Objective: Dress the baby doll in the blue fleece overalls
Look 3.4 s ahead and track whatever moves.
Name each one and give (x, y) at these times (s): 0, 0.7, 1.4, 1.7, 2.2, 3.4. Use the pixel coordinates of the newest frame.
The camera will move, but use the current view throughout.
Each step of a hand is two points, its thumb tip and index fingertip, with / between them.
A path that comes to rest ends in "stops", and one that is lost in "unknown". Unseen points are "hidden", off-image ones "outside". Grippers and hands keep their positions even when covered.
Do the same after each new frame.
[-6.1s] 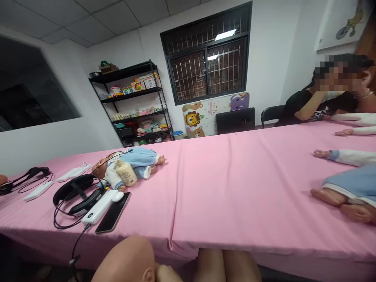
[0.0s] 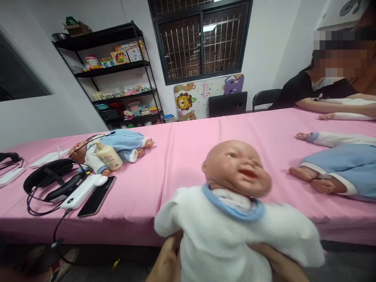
baby doll in white top: (226, 251) (197, 167) (197, 155) stops
left hand: (172, 249)/(187, 226) (171, 156)/(175, 148) unknown

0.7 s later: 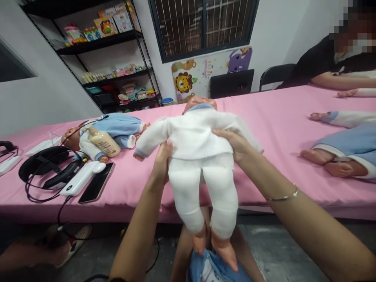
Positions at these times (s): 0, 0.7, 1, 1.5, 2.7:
baby doll in white top: (200, 153) (198, 140) stops

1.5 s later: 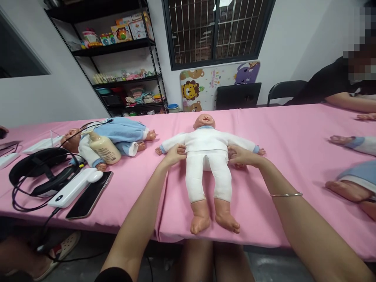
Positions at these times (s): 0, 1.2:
left hand: (188, 157)/(186, 148) (195, 161)/(191, 147)
right hand: (229, 163)/(225, 155) (212, 165)/(218, 147)

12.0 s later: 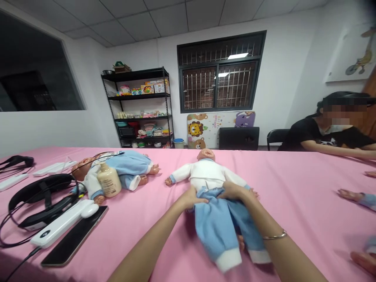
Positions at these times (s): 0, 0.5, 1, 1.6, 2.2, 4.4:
blue fleece overalls: (222, 221) (208, 211) (209, 222) (212, 220) (210, 229) (215, 244)
left hand: (210, 202)/(198, 188) (187, 181)/(194, 182) unknown

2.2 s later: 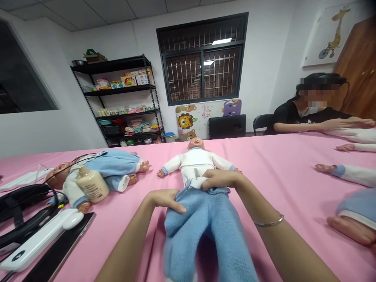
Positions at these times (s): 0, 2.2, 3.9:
blue fleece overalls: (204, 221) (211, 234) (197, 215)
left hand: (185, 208)/(188, 205) (193, 211)/(194, 214) (188, 174)/(187, 173)
right hand: (202, 189)/(203, 187) (198, 194)/(196, 197) unknown

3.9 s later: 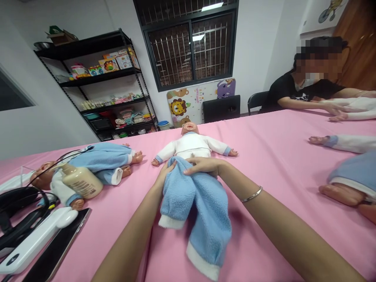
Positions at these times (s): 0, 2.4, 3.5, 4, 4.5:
blue fleece overalls: (194, 200) (182, 197) (198, 179) (190, 189) (194, 196)
left hand: (181, 161)/(181, 160) (177, 163)/(175, 166) (196, 182)/(192, 189) (195, 176)/(185, 166) (193, 185)/(194, 181)

